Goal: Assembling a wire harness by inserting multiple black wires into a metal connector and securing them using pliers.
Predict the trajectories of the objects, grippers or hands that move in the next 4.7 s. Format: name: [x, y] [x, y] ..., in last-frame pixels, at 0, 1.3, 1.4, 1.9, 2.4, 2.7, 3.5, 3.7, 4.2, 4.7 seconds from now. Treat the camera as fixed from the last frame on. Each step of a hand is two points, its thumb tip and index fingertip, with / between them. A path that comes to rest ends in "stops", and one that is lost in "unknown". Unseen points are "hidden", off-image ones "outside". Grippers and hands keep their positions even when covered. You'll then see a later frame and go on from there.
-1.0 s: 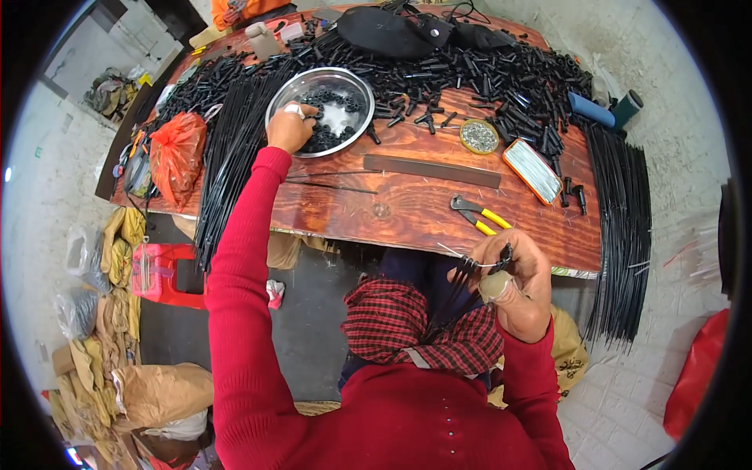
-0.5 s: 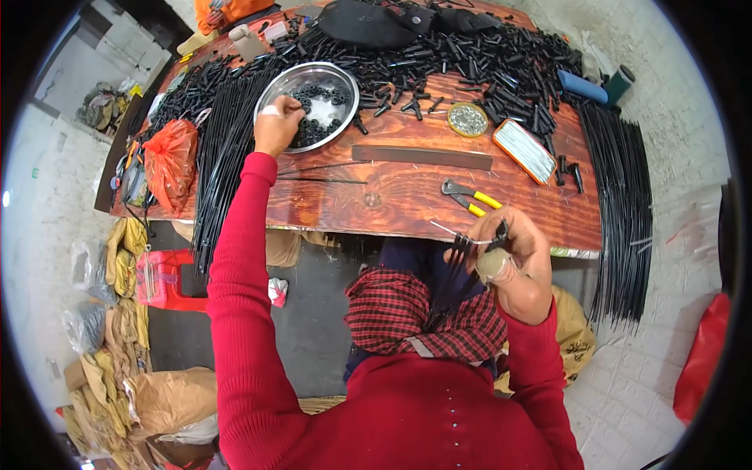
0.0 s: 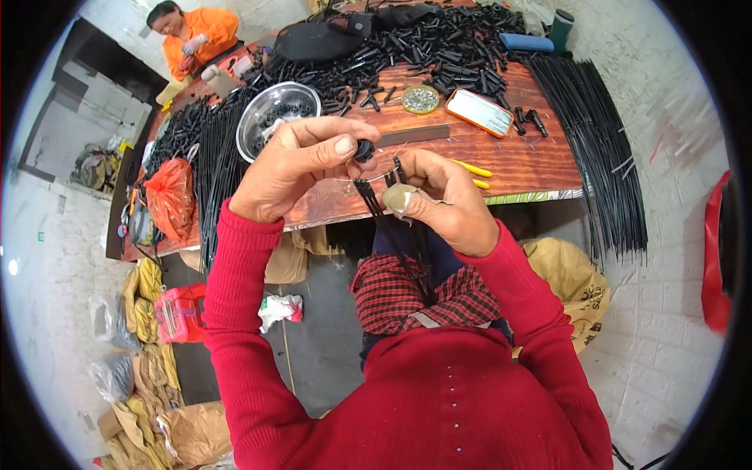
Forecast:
bundle of black ribs threaded on a thin wire: [394, 229] [395, 235] [397, 235] [401, 233] [407, 232] [413, 228] [419, 227] [416, 231] [411, 220] [404, 226]
round black plastic hub: [363, 149] [372, 162] [374, 162] [377, 164] [381, 164] [389, 154] [400, 162] [390, 165] [372, 149] [370, 150]
left hand: [350, 141]/[370, 132] [357, 147]/[361, 149] [361, 147]/[363, 148] [365, 150]/[364, 154] [370, 187]/[370, 152] [388, 181]/[380, 145] [396, 181]/[380, 156] [389, 182]/[377, 159] [372, 169]/[360, 136] [376, 164]/[369, 140]
right hand: [392, 197]/[379, 177] [385, 199]/[375, 175] [386, 200]/[376, 174] [390, 199]/[375, 181] [399, 186]/[380, 178] [401, 175]/[389, 169] [417, 185]/[400, 177] [410, 191]/[396, 181] [382, 176]/[385, 161] [374, 181]/[382, 171]

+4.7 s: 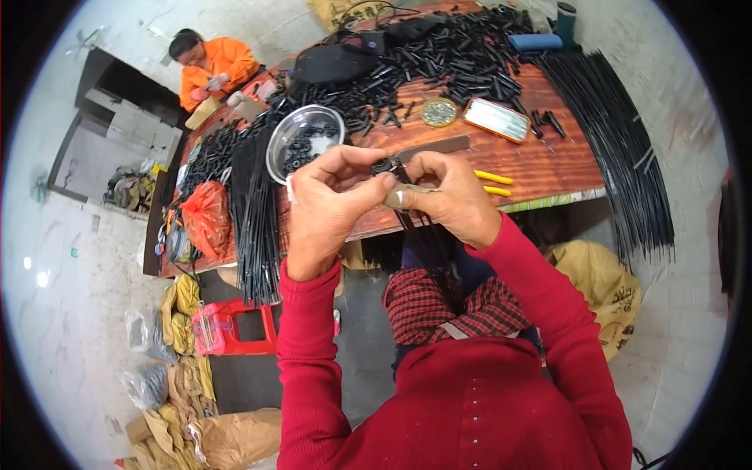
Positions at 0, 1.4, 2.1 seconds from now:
round black plastic hub: [384, 168] [365, 168] [359, 179]
left hand: [389, 182]/[382, 159] [375, 181]/[371, 144] [372, 191]/[372, 151]
right hand: [390, 197]/[398, 186] [380, 200]/[401, 202] [395, 219]/[394, 206]

